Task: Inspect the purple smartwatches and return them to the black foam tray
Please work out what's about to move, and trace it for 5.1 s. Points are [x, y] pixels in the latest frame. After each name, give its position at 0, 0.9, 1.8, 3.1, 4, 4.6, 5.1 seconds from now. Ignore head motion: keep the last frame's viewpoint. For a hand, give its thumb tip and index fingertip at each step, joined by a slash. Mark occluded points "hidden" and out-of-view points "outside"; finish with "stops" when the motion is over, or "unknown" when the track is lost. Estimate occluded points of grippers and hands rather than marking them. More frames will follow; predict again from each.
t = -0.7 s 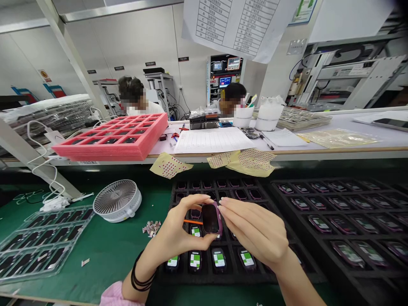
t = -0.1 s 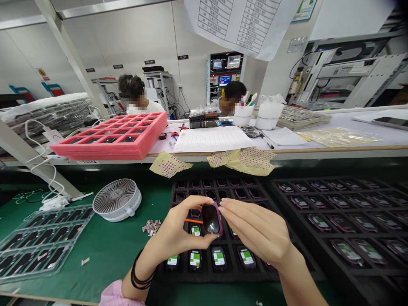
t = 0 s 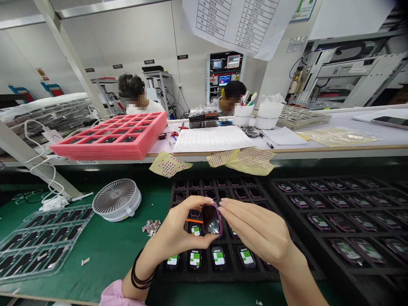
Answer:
purple smartwatch: [212, 219] [208, 212] [200, 212] [136, 183] hidden hidden hidden
pink foam tray: [113, 133] [113, 133] [113, 133] [70, 127] [73, 128] [70, 121] [71, 119]
left hand: [213, 232]/[212, 202] [211, 226]/[204, 196] [207, 234]/[196, 196] [143, 191]/[137, 171] [119, 143]/[126, 139] [128, 140]/[125, 139] [126, 143]/[125, 141]
right hand: [232, 220]/[221, 215] [233, 211]/[216, 197] [224, 204]/[203, 192] [108, 122]/[107, 113] [112, 124]/[108, 115] [111, 116]/[108, 106] [112, 115]/[109, 104]

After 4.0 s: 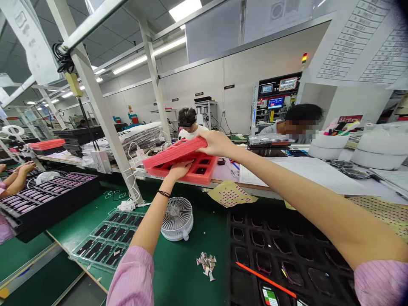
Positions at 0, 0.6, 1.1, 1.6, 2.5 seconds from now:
pink foam tray: [175, 151] [175, 146] [176, 145] [176, 145] [195, 154]
left hand: [191, 163]/[194, 160] [197, 160]/[193, 159] [195, 164]/[193, 161] [194, 162]/[192, 158] [258, 260]/[264, 245]
right hand: [198, 149]/[196, 141] [199, 142]/[196, 134] [200, 141]/[198, 132] [200, 142]/[197, 133] [237, 204]/[226, 191]

